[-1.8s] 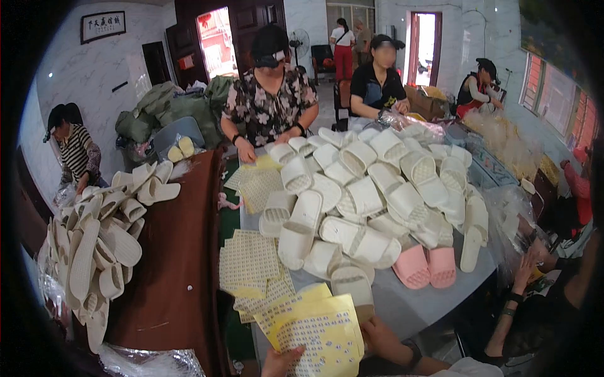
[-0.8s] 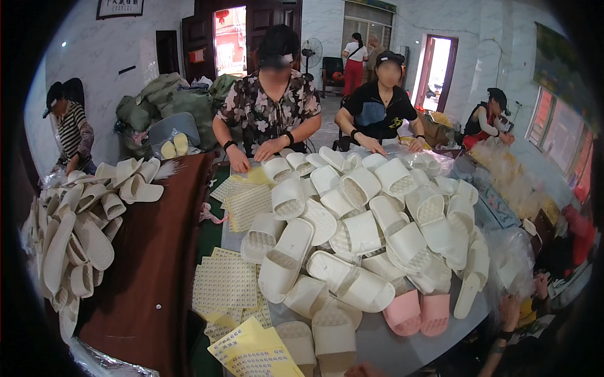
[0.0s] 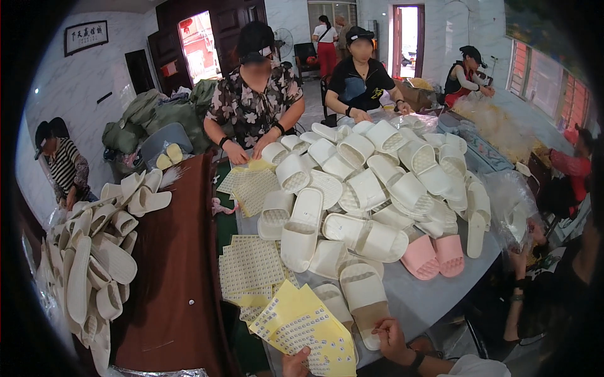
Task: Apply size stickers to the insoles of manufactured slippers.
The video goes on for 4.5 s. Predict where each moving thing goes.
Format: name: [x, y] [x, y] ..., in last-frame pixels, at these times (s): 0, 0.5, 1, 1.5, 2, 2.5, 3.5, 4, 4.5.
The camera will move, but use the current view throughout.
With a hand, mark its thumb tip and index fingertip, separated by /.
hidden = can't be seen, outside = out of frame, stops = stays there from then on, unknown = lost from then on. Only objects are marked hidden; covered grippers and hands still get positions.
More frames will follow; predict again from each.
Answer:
bunch of yellow size-sticker sheets: [307, 330] [324, 325] [325, 326] [324, 327] [327, 325] [330, 327] [288, 335] [269, 349] [269, 348]
small round size sticker: hidden hidden hidden hidden [350, 313] [330, 303] [383, 316] [376, 330] [375, 330]
left hand: [308, 349]/[311, 342] [321, 347]/[310, 334] [324, 345]/[317, 336] [325, 345]/[318, 337] [326, 344]/[321, 338] [327, 346]/[323, 339] [290, 358]/[278, 346] [276, 366]/[268, 354] [275, 365]/[269, 354]
right hand: [380, 329]/[382, 328] [392, 318]/[390, 319] [371, 323]/[372, 319] [354, 318]/[353, 315] [357, 319]/[357, 314] [339, 305]/[338, 301] [387, 317]/[389, 313] [379, 331]/[379, 327] [381, 325]/[380, 319]

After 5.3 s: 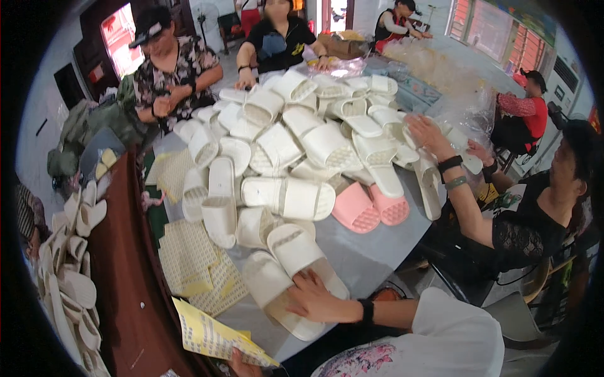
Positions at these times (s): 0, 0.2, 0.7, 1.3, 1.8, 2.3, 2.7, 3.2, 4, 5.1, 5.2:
bunch of yellow size-sticker sheets: [217, 337] [219, 336] [226, 331] [280, 305] [296, 269] [261, 264] [259, 255] [275, 251] [298, 236] [425, 206] [373, 238]
white slide slipper: [307, 262] [317, 255] hidden hidden hidden hidden hidden hidden hidden hidden hidden
white slide slipper: [62, 318] [62, 318] [62, 318] [62, 318] [62, 318] [65, 324] hidden [58, 301] hidden [288, 329] [288, 329]
white slide slipper: hidden hidden hidden hidden hidden hidden hidden [88, 333] [65, 312] [309, 258] [316, 267]
left hand: [234, 350]/[238, 342] [238, 352]/[239, 342] [240, 346]/[241, 338] [274, 332]/[270, 322] outside/[122, 361] unknown
right hand: [290, 308]/[290, 289] [310, 310]/[310, 291] [345, 148]/[345, 129] [308, 302]/[298, 287] [319, 253]/[311, 236] [291, 252]/[288, 238] [290, 240]/[283, 226] [306, 237]/[298, 233] [331, 227]/[322, 218] [446, 217]/[438, 206] [408, 238]/[400, 228]

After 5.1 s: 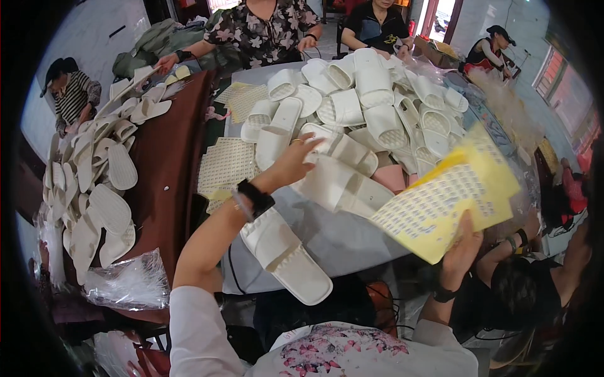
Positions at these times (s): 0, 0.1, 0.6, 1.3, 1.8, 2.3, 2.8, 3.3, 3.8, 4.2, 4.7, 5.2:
bunch of yellow size-sticker sheets: [453, 198] [400, 205] [269, 254] [279, 227] [301, 253] [311, 253] [299, 240] [306, 251] [315, 256] [315, 257] [314, 262] [319, 254]
white slide slipper: [285, 254] [285, 254] [326, 275] [292, 186] stops
white slide slipper: [343, 189] [346, 193] [346, 193] [336, 204] [337, 197] stops
left hand: [314, 159]/[324, 149] [302, 158]/[302, 149] [250, 269]/[252, 260] [258, 233]/[259, 229] [279, 258]/[280, 248] [294, 257]/[294, 250] [283, 249]/[282, 243] [294, 254]/[292, 247] [299, 263]/[298, 258] [302, 261]/[301, 259] stops
right hand: [466, 214]/[464, 204] [428, 218]/[425, 208] [322, 245]/[322, 234] [359, 241]/[366, 228] [361, 250]/[362, 246] [361, 249]/[362, 245] [366, 247]/[369, 245] [335, 241]/[338, 237] [339, 251]/[342, 247] [340, 249]/[343, 244] [341, 250]/[343, 244] [373, 229]/[374, 225]

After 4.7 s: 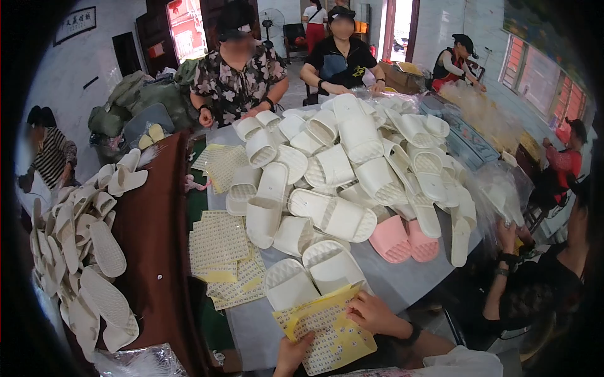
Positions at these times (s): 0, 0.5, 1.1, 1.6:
bunch of yellow size-sticker sheets: [326, 332] [329, 325] [296, 321] [326, 318]
white slide slipper: [292, 287] [292, 287] [292, 287] [278, 284]
left hand: [310, 332]/[310, 334] [309, 332]/[308, 332] [278, 333]/[270, 321] [307, 330]/[304, 321]
right hand: [350, 316]/[351, 309] [378, 289]/[378, 285] [350, 311]/[358, 285] [357, 295]/[358, 272]

